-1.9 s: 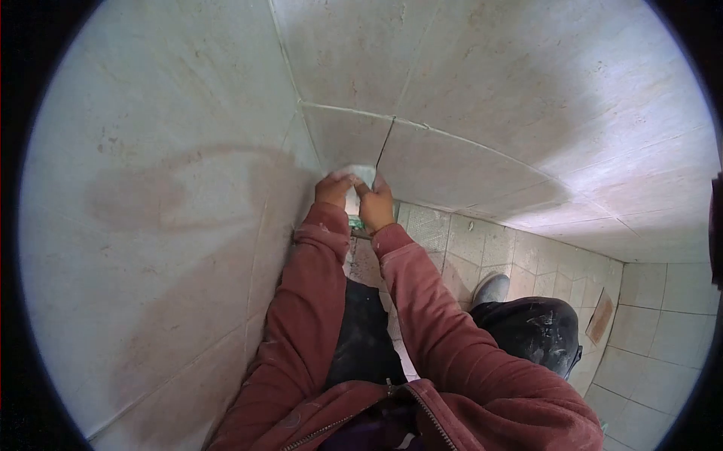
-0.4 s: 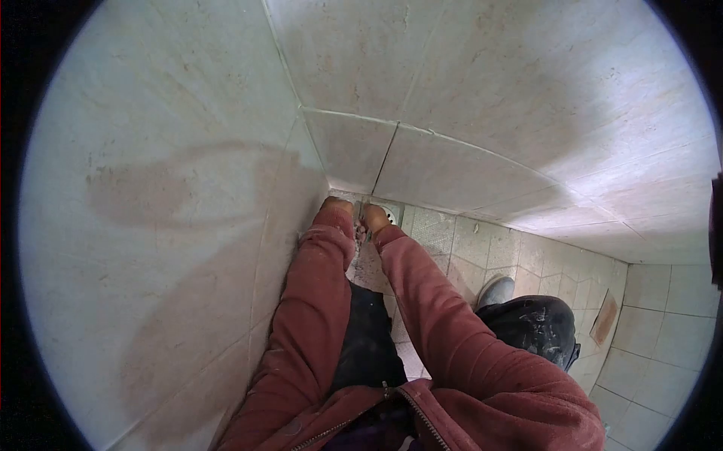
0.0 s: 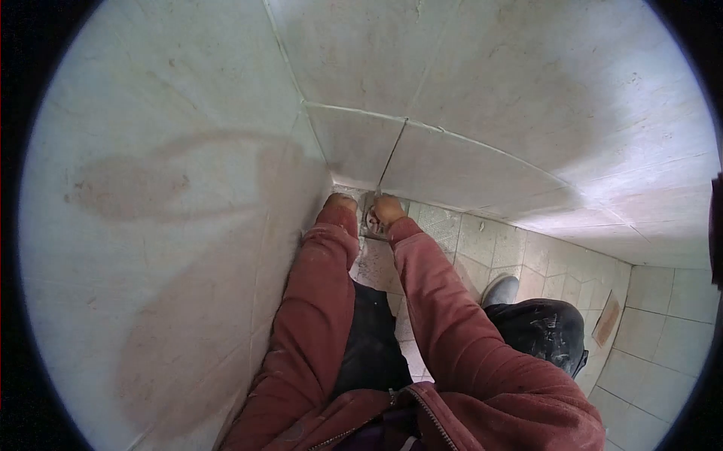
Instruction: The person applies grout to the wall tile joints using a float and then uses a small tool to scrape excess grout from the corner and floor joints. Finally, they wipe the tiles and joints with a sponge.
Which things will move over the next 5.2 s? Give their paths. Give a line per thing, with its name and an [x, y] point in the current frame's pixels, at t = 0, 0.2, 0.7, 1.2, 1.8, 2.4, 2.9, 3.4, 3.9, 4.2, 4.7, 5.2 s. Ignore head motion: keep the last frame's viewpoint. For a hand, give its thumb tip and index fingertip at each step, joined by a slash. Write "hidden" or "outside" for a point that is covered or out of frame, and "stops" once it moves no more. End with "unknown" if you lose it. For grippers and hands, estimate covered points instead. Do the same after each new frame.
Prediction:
left hand: [355, 209]/[351, 204] [356, 210]/[352, 205] [351, 216]/[348, 208] [368, 218]/[359, 212] [372, 197]/[363, 195] [368, 206]/[357, 203] [365, 199]/[361, 194] stops
right hand: [370, 211]/[375, 213] [375, 212]/[379, 211] [381, 203]/[372, 210] [360, 210]/[362, 210] [362, 199]/[366, 204] [357, 212]/[359, 211] [356, 201]/[362, 206] [356, 198]/[364, 204] [358, 204]/[364, 208] [363, 201]/[366, 206] [352, 201]/[360, 206] [352, 203]/[357, 205]

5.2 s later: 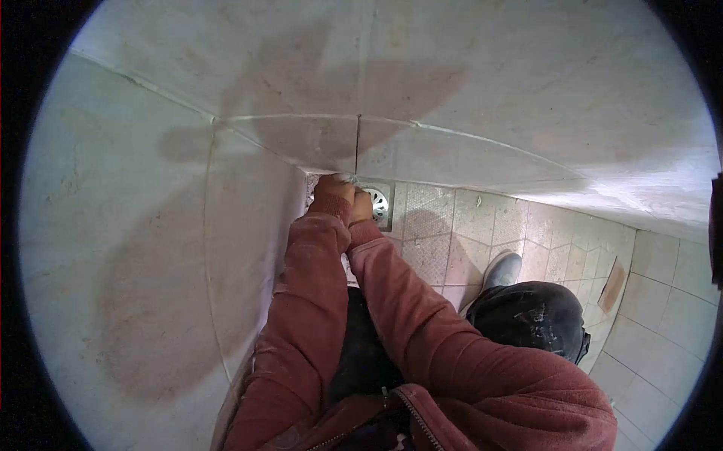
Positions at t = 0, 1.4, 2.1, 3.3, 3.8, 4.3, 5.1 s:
left hand: [345, 182]/[343, 180] [350, 199]/[339, 186] [354, 189]/[351, 182] [356, 193]/[348, 187] [362, 187]/[354, 180] [367, 193]/[358, 176] [358, 193]/[356, 182]
right hand: [336, 189]/[343, 190] [356, 193]/[342, 193] [334, 190]/[343, 191] [338, 192]/[338, 194] [337, 194]/[332, 195] [348, 186]/[343, 188] [351, 189]/[350, 189]

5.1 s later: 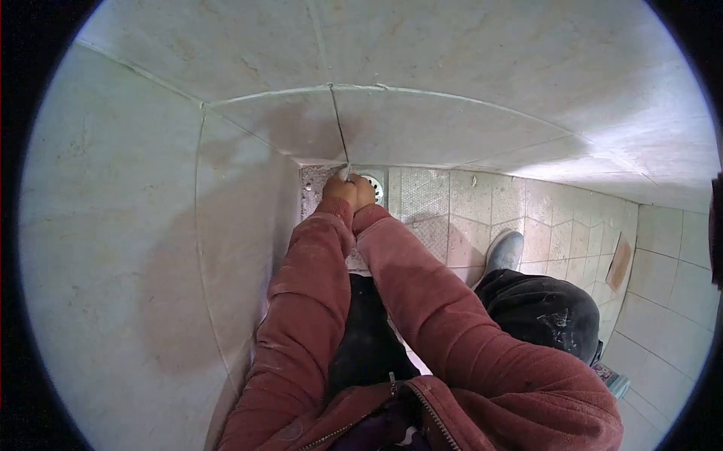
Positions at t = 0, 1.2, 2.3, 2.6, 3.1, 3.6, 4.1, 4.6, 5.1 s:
green-handled metal scraper: [347, 175] [336, 170] [431, 184] [442, 181] [412, 183] [379, 182] [361, 184] [403, 175] [370, 165]
left hand: [348, 181]/[345, 170] [335, 175]/[337, 157] [390, 154]/[336, 143] [382, 155]/[338, 145] [361, 171]/[336, 142] [369, 174]/[332, 135] [365, 174]/[332, 136] [348, 176]/[334, 138] [320, 167]/[320, 137]
right hand: [340, 178]/[339, 178] [342, 160]/[332, 166] [433, 176]/[431, 178] [442, 174]/[441, 177] [411, 175]/[410, 181] [382, 172]/[381, 177] [365, 174]/[364, 178] [407, 166]/[399, 168] [375, 166]/[371, 164]

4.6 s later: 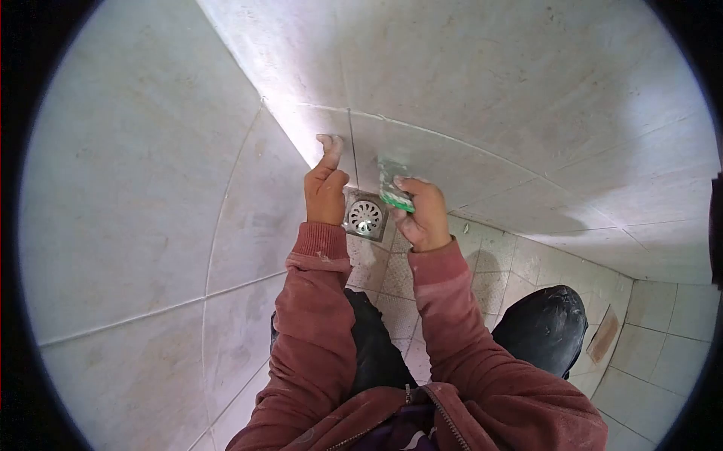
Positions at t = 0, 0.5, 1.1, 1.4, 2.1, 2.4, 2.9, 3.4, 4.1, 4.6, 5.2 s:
green-handled metal scraper: [394, 186] [367, 175] [463, 192] [452, 207] [468, 227] [447, 225] [432, 227] [441, 229] [469, 232] [442, 244] [432, 226]
left hand: [342, 174]/[339, 137] [318, 156]/[326, 131] [329, 159]/[329, 134] [354, 164]/[333, 130] [354, 177]/[324, 140] [356, 176]/[326, 138] [358, 170]/[328, 137] [354, 173]/[329, 135] [354, 172]/[328, 135] [357, 171]/[327, 136] [445, 233]/[431, 231]
right hand: [400, 179]/[392, 179] [372, 176]/[368, 174] [465, 187]/[456, 187] [459, 197]/[456, 200] [469, 216]/[467, 220] [447, 218]/[447, 222] [439, 219]/[441, 222] [442, 219]/[444, 222] [465, 225]/[466, 226] [448, 235]/[446, 237] [431, 227]/[430, 229]

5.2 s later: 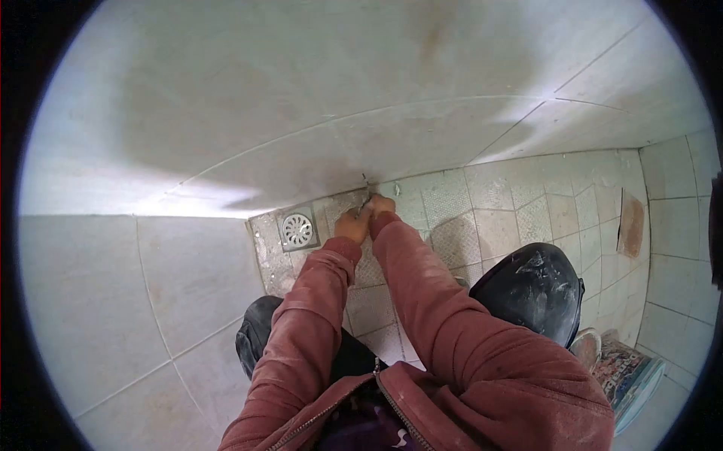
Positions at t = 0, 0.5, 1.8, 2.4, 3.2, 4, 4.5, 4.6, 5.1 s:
green-handled metal scraper: [368, 201] [363, 193] [365, 188] [368, 186] [363, 189] [367, 195] [368, 189] [366, 190] [367, 198]
left hand: [370, 208]/[360, 210] [366, 203]/[361, 205] [353, 203]/[355, 193] [353, 203]/[357, 193] [368, 197]/[365, 194] [376, 204]/[371, 200] [382, 198]/[374, 196] [380, 199]/[373, 197] [372, 204]/[368, 203]
right hand: [366, 202]/[370, 204] [364, 192]/[363, 195] [364, 187]/[368, 192] [366, 181]/[372, 185] [362, 192]/[359, 192] [364, 197]/[362, 197] [363, 185]/[354, 192] [361, 182]/[349, 192] [373, 193]/[368, 203]

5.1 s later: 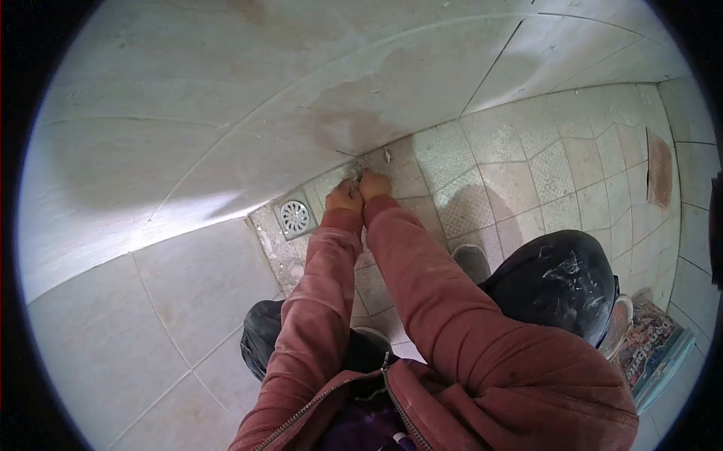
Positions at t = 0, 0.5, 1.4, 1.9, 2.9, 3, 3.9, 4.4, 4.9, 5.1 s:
green-handled metal scraper: [358, 176] [350, 169] [349, 166] [364, 161] [349, 168] [350, 168] [438, 212] [441, 332] [421, 159] [400, 145]
left hand: [357, 184]/[355, 183] [349, 176]/[347, 174] [344, 167]/[346, 170] [347, 169]/[345, 167] [336, 179]/[335, 171] [334, 181]/[333, 174] [385, 169]/[378, 161] [387, 155]/[371, 151] [381, 165]/[351, 157] [371, 157]/[354, 155]
right hand: [363, 169]/[360, 180] [356, 169]/[359, 175] [354, 165]/[359, 171] [352, 170]/[357, 167] [346, 169]/[341, 173] [344, 172]/[341, 170] [437, 225]/[446, 200] [472, 350]/[464, 315] [440, 160]/[432, 144] [421, 142]/[407, 126]

